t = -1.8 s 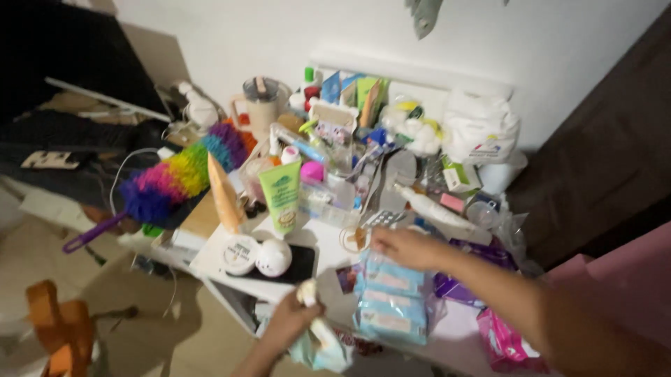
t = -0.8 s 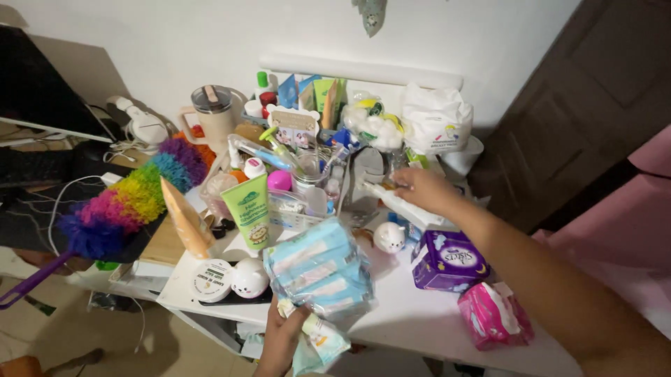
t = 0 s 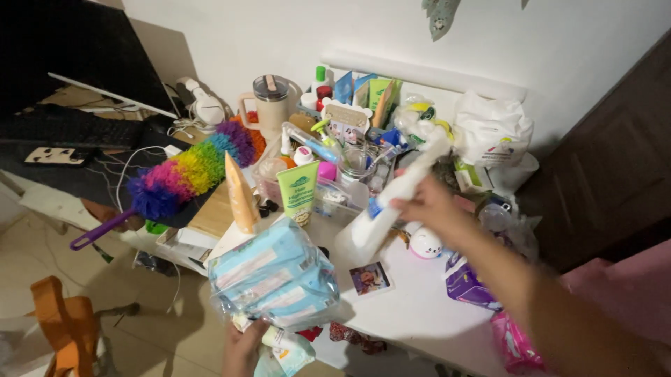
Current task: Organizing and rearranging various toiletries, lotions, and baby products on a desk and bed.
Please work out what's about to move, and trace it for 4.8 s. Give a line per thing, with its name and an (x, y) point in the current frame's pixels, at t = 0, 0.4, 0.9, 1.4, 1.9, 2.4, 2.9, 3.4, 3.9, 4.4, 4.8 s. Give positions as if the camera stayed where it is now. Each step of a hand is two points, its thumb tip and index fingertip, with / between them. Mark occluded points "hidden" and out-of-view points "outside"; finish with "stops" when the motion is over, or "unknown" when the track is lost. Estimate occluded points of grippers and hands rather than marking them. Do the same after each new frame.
pastel yellow and mint pouch bundle: (281, 350) (276, 361) (260, 362) outside (169, 362) outside (98, 371) (102, 348) (141, 347) (125, 360) (118, 362)
blue baby wipes multipack: (273, 274) (270, 287) (249, 288) (213, 303) (131, 291) (59, 328) (58, 310) (70, 286) (102, 282) (73, 297) (67, 307)
white spray bottle: (388, 204) (354, 206) (352, 212) (360, 220) (357, 169) (170, 210) (227, 188) (207, 180) (189, 182) stops
orange lotion tube: (240, 194) (240, 194) (240, 194) (240, 194) (240, 194) (240, 194) (240, 194) (240, 194) (238, 205) (201, 184) (227, 202)
left hand: (264, 322)/(260, 294) (261, 332)/(252, 303) (241, 335)/(234, 306) (210, 349)/(210, 324) (142, 337)/(136, 315) (82, 373)/(68, 358) (67, 360)/(55, 341) (75, 331)/(70, 310) (110, 325)/(105, 312) (86, 346)/(71, 329) (81, 350)/(71, 336)
right hand: (394, 204)/(399, 177) (348, 223)/(355, 191) (354, 229)/(364, 201) (358, 222)/(365, 193) (358, 166)/(362, 139) (167, 214)/(176, 187) (219, 184)/(233, 169) (203, 189)/(230, 170) (233, 188)/(249, 157) (200, 170)/(207, 155) (224, 182)/(223, 176)

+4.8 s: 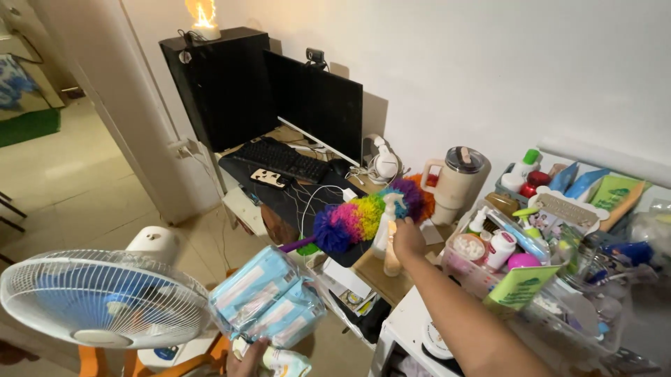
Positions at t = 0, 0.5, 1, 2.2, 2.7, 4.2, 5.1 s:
pastel yellow and mint pouch bundle: (281, 362) (296, 348) (314, 334) (310, 261) (248, 292) (274, 289) (324, 297)
blue baby wipes multipack: (266, 298) (282, 279) (301, 265) (278, 192) (216, 232) (255, 231) (312, 233)
orange lotion tube: (393, 249) (390, 258) (409, 215) stops
green lotion tube: (519, 288) (519, 288) (519, 288) (486, 206) (376, 229) (391, 230) (402, 226)
round white jar with printed lid: (438, 340) (438, 340) (438, 340) (438, 340) (438, 340) (438, 340) (419, 319)
left hand: (263, 338)/(257, 322) (280, 321)/(271, 301) (298, 305)/(292, 290) (287, 239)/(271, 224) (224, 270)/(209, 259) (257, 263)/(246, 251) (311, 269)/(301, 256)
right hand: (395, 230)/(395, 224) (383, 234)/(387, 207) (384, 208)/(389, 176) (498, 188)/(503, 174) (381, 214)/(383, 204) (396, 227)/(401, 200) (427, 349)/(405, 302)

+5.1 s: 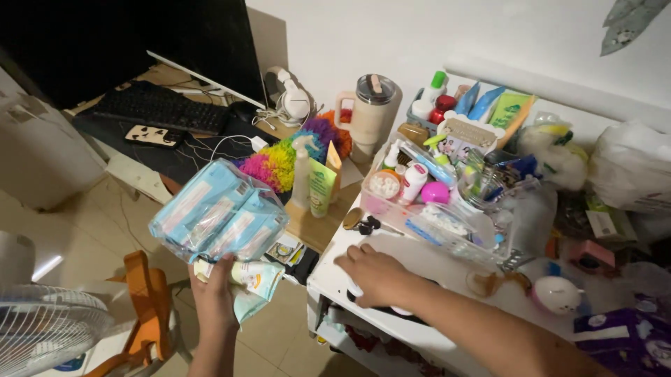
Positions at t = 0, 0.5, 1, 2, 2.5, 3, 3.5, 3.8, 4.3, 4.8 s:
pastel yellow and mint pouch bundle: (250, 283) (261, 290) (264, 290) (285, 284) (286, 288) (290, 285) (293, 287) (294, 289) (301, 293) (335, 303)
blue baby wipes multipack: (218, 214) (222, 220) (223, 220) (245, 210) (248, 213) (251, 209) (251, 208) (252, 208) (261, 210) (320, 215)
round white jar with printed lid: (354, 283) (379, 173) (384, 171) stops
white and pink bear-face container: (403, 290) (403, 290) (403, 290) (416, 180) (404, 189) stops
black smartphone: (393, 309) (393, 309) (393, 309) (393, 309) (393, 309) (393, 309) (393, 309) (381, 280) (406, 250) (419, 260)
left hand: (225, 257)/(210, 242) (236, 264)/(219, 248) (239, 263)/(223, 248) (261, 258)/(245, 243) (264, 259)/(247, 241) (269, 257)/(250, 239) (270, 259)/(253, 241) (273, 260)/(256, 243) (280, 263)/(262, 244) (326, 269)/(316, 248)
right hand: (366, 304)/(339, 262) (374, 191)/(375, 153) (386, 249)/(386, 200) (415, 198)/(423, 163) (401, 203)/(403, 174) (403, 195)/(406, 171) (386, 271)/(384, 233) (387, 309)/(378, 257) (403, 274)/(399, 243) (450, 250)/(441, 216)

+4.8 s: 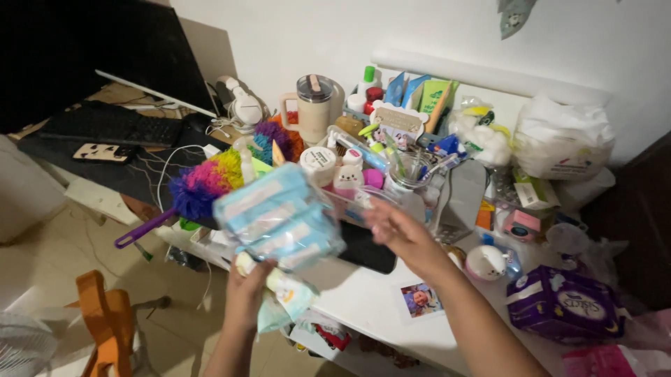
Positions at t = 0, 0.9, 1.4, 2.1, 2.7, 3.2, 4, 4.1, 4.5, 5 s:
pastel yellow and mint pouch bundle: (281, 294) (371, 340) (388, 373) (427, 354) (477, 327) (532, 315) (474, 311) (454, 314) (398, 325) (421, 331)
blue baby wipes multipack: (278, 217) (449, 287) (510, 345) outside stops
purple sanitary pad pack: (564, 305) (564, 305) (564, 305) (566, 294) (623, 250) (616, 263) (669, 294) stops
pink wipes pack: (606, 362) (606, 362) (606, 362) (606, 362) (606, 362) (606, 362) (594, 367) outside (489, 286) (482, 255)
left hand: (269, 262)/(261, 245) (393, 309)/(398, 294) (397, 330)/(394, 321) (414, 339)/(416, 324) (470, 310)/(463, 299) (522, 302)/(492, 271) (459, 300)/(451, 287) (434, 302)/(428, 290) (376, 313)/(379, 297) (403, 316)/(403, 312)
right hand: (375, 230)/(372, 200) (468, 312)/(467, 295) (506, 361)/(500, 335) (559, 299)/(583, 240) (610, 273)/(640, 206) (594, 279)/(616, 213) outside/(617, 348) outside/(608, 360) (509, 316)/(518, 284) (478, 282)/(502, 242)

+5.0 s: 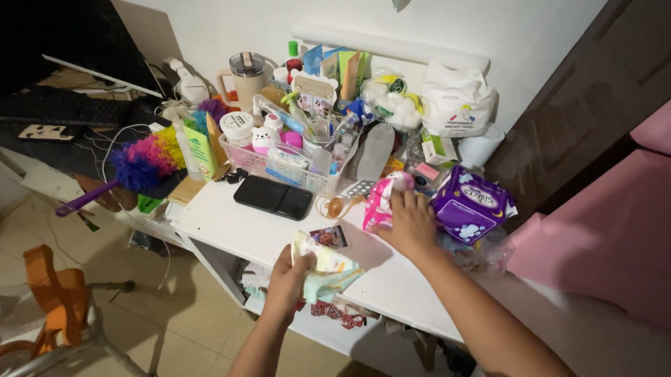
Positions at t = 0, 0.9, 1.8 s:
pastel yellow and mint pouch bundle: (325, 269) (321, 266) (316, 177)
white and pink bear-face container: (401, 182) (390, 160) (385, 95)
left hand: (308, 256)/(312, 255) (314, 255)/(305, 243) (298, 159)/(308, 153)
right hand: (375, 226)/(394, 191) (391, 176)/(397, 157) (379, 104)/(379, 97)

